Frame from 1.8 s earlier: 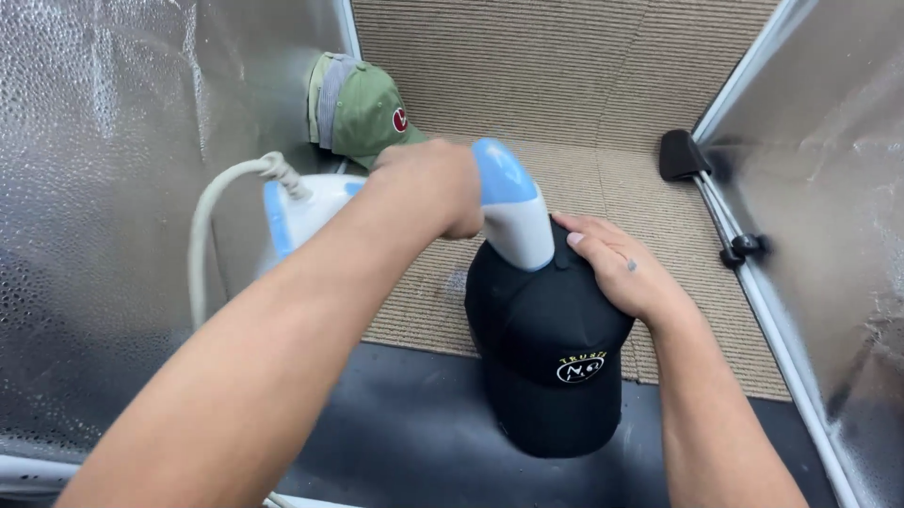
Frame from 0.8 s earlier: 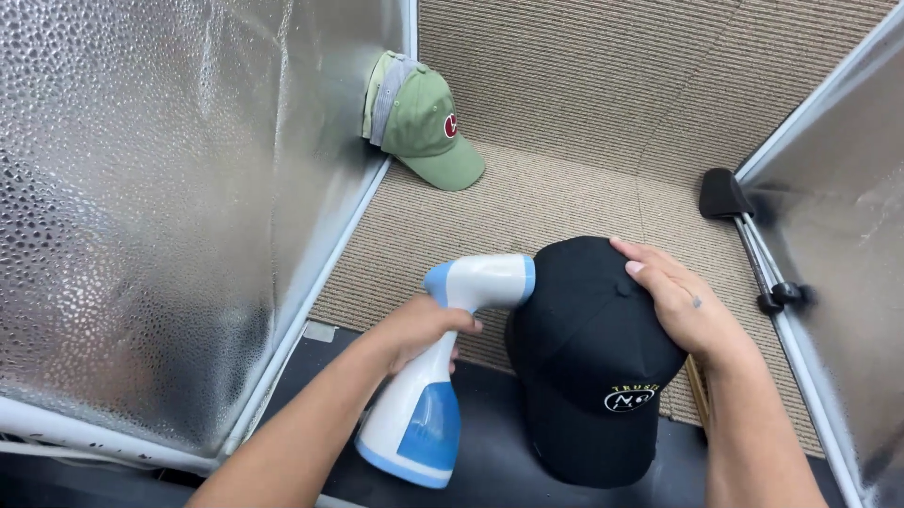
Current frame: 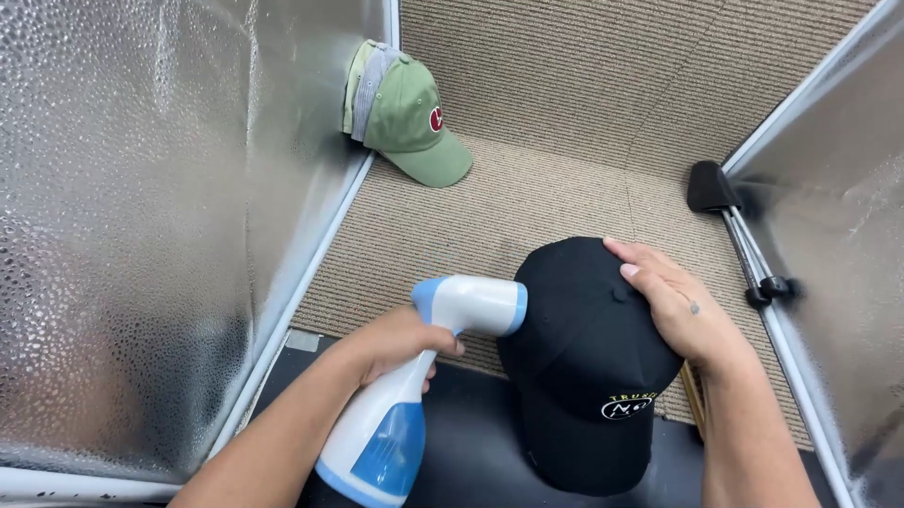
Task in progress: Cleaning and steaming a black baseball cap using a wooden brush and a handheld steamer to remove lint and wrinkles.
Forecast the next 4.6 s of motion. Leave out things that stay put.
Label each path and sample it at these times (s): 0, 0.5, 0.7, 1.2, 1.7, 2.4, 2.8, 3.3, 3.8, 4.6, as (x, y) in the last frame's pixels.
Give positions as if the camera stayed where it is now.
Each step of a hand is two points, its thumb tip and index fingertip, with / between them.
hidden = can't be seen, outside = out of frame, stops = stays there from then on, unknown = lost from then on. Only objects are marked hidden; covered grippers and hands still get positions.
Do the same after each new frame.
white and blue handheld steamer: (408, 378) (421, 404) (417, 375) (428, 213) (519, 174) (417, 249) (383, 334) (468, 343) (466, 385) (444, 387)
black baseball cap: (590, 360) (591, 356) (593, 362) (588, 360) (598, 364) (592, 364) (590, 359) (596, 349) (590, 321) (606, 322)
left hand: (460, 353)/(450, 345) (468, 384)/(450, 381) (482, 364)/(431, 323) (498, 234)/(479, 207) (585, 203)/(571, 177) (487, 249)/(460, 226) (439, 321)/(410, 285) (489, 302)/(491, 294) (490, 347)/(487, 319) (490, 402)/(444, 349)
right hand: (630, 270)/(603, 243) (629, 261)/(604, 246) (625, 266)/(602, 247) (635, 260)/(618, 236) (671, 244)/(653, 205) (652, 255)/(640, 216) (695, 306)/(695, 285) (676, 335)/(686, 298) (647, 266)/(632, 240) (602, 239)/(588, 246)

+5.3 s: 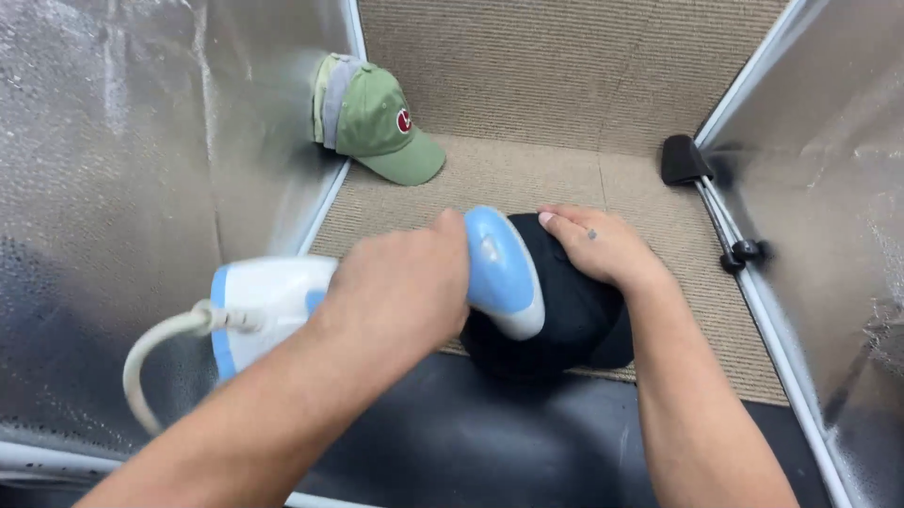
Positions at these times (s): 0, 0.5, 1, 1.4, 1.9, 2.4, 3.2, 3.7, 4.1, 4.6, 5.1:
white and blue handheld steamer: (374, 294) (353, 307) (380, 222) (399, 194) (419, 178) (429, 168) (385, 182) (412, 191) (431, 257) (474, 266) (378, 260)
black baseball cap: (562, 299) (554, 293) (544, 296) (544, 300) (544, 300) (543, 295) (544, 292) (544, 297) (574, 333) (606, 353) (561, 296)
left hand: (441, 277)/(435, 257) (421, 301)/(406, 262) (446, 226)/(421, 189) (454, 201)/(449, 182) (462, 198)/(459, 173) (468, 183)/(469, 173) (426, 207)/(420, 193) (464, 189)/(459, 177) (497, 250)/(508, 233) (549, 268)/(568, 229) (444, 248)/(456, 235)
right hand: (548, 211)/(539, 207) (552, 214)/(541, 210) (548, 207)/(536, 204) (551, 205)/(535, 200) (564, 211)/(532, 217) (566, 206)/(553, 218) (569, 211)/(557, 229) (561, 206)/(554, 225) (563, 207)/(554, 224) (556, 205)/(548, 221) (560, 206)/(555, 226)

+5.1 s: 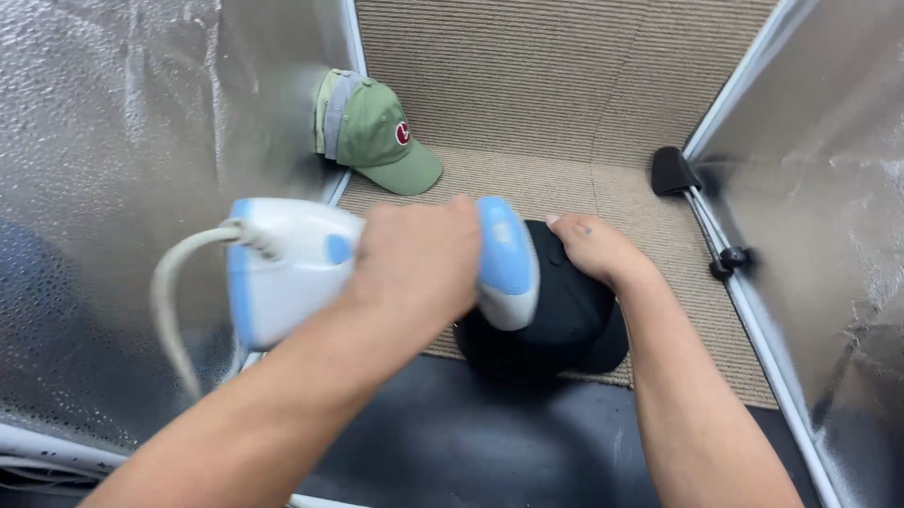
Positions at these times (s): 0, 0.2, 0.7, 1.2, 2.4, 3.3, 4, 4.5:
white and blue handheld steamer: (374, 268) (411, 265) (376, 263) (425, 333) (384, 284) (433, 248) (433, 419) (451, 397)
black baseball cap: (554, 303) (554, 337) (535, 298) (545, 312) (554, 292) (542, 310) (542, 285) (541, 285)
left hand: (438, 256)/(449, 244) (475, 256)/(480, 245) (418, 241)/(415, 231) (459, 297)/(461, 297) (451, 263)/(445, 244) (483, 226)/(483, 229) (468, 378)/(450, 345) (452, 341)/(455, 355)
right hand: (550, 217)/(546, 236) (554, 216)/(546, 232) (612, 282)/(613, 276) (585, 237)/(585, 236) (526, 187)/(536, 216) (535, 196)/(530, 212) stops

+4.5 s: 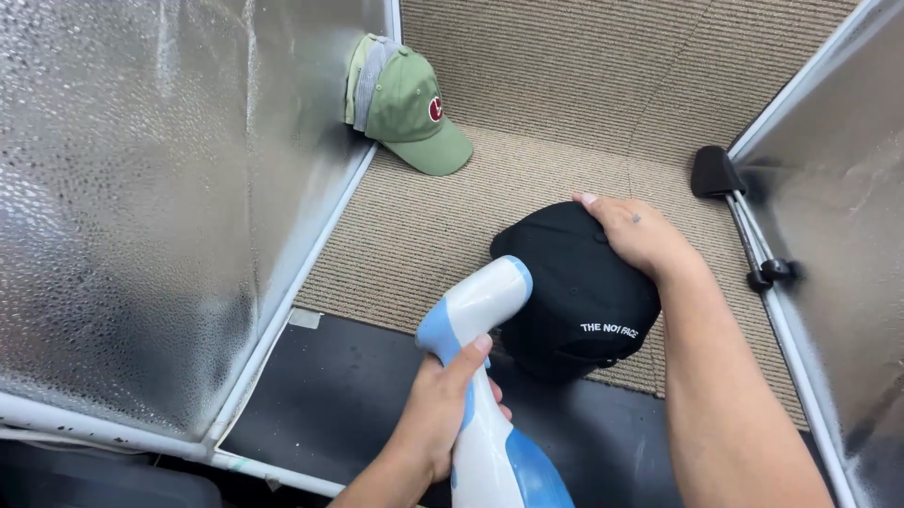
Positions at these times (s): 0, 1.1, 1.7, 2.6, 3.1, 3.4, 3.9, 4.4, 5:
white and blue handheld steamer: (476, 395) (466, 393) (440, 352) (434, 356) (458, 397) (495, 414) (475, 408) (410, 257) (438, 200)
left hand: (483, 338)/(482, 351) (477, 334)/(479, 360) (466, 305)/(461, 313) (468, 309)/(459, 322) (484, 359)/(480, 373) (510, 369)/(503, 381) (498, 369)/(487, 369) (481, 258)/(453, 202) (504, 216)/(513, 185)

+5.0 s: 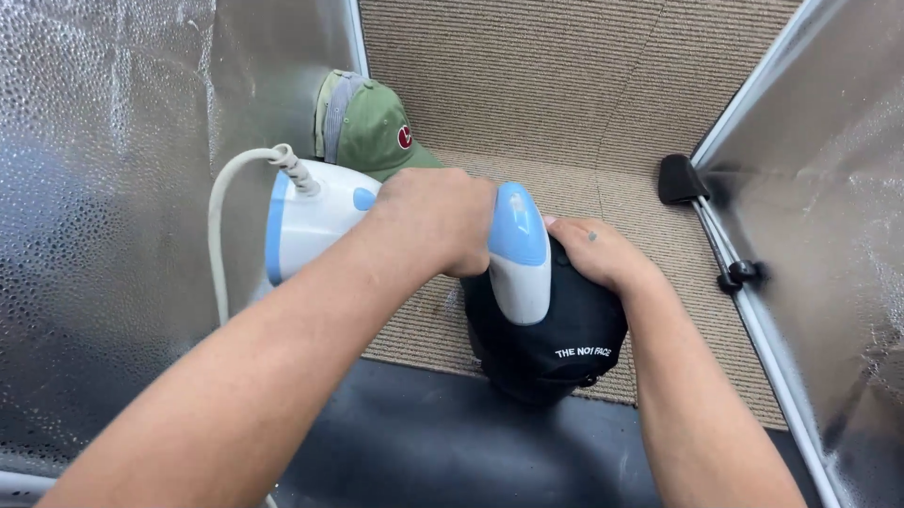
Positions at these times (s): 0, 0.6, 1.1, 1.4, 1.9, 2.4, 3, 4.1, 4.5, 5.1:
white and blue handheld steamer: (403, 230) (396, 215) (424, 241) (494, 251) (405, 286) (417, 361) (429, 430) (422, 297) (450, 354) (384, 378)
black baseball cap: (558, 317) (558, 310) (582, 332) (551, 376) (582, 320) (571, 311) (548, 301) (541, 313) (562, 322) (556, 338)
left hand: (466, 243)/(476, 211) (463, 240)/(473, 218) (501, 272)/(528, 232) (589, 337)/(584, 306) (486, 280)/(492, 274) (443, 365)/(423, 321) (464, 371)/(460, 383) (443, 235)/(431, 256) (466, 288)/(473, 288) (420, 384)/(398, 308)
right hand: (544, 214)/(535, 231) (544, 215)/(541, 226) (544, 213)/(542, 227) (551, 211)/(545, 222) (542, 219)/(544, 230) (547, 221)/(545, 232) (549, 218)/(543, 233) (601, 256)/(616, 241) (622, 286)/(634, 261) (567, 239)/(566, 225)

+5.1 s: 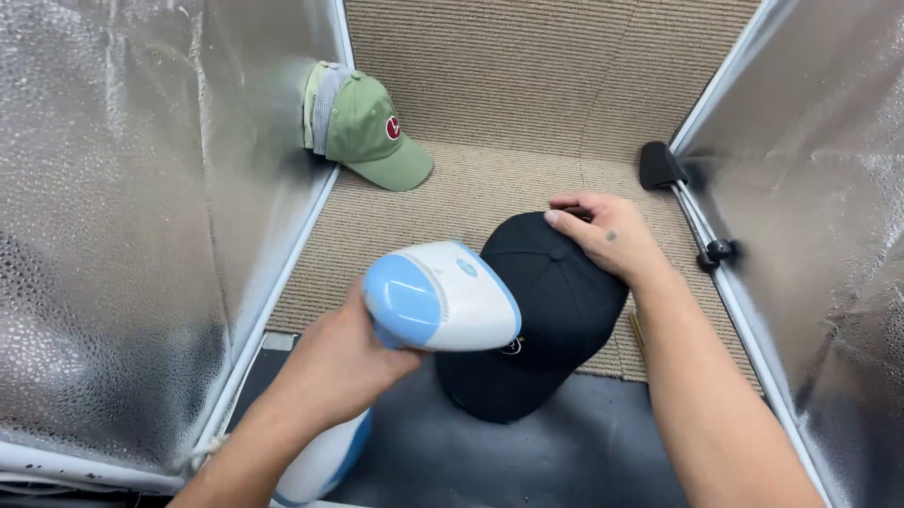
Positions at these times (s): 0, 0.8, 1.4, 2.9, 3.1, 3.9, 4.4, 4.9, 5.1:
white and blue handheld steamer: (381, 353) (463, 281) (454, 278) (439, 393) (439, 405) (458, 301) (402, 404) (426, 410) (441, 408)
black baseball cap: (544, 310) (540, 366) (538, 350) (542, 310) (542, 309) (546, 343) (537, 304) (539, 290) (538, 288)
left hand: (417, 355)/(392, 286) (529, 267)/(535, 255) (516, 257)/(523, 248) (460, 326)/(458, 341) (463, 344)/(456, 361) (510, 320)/(484, 261) (452, 418)/(425, 346) (469, 408)/(490, 345) (492, 405)/(513, 342)
right hand: (551, 215)/(550, 203) (542, 204)/(529, 207) (544, 209)/(536, 212) (544, 209)/(536, 207) (544, 210)/(535, 208) (548, 204)/(535, 210) (545, 205)/(534, 224) (550, 206)/(535, 211) (546, 207)/(535, 223)

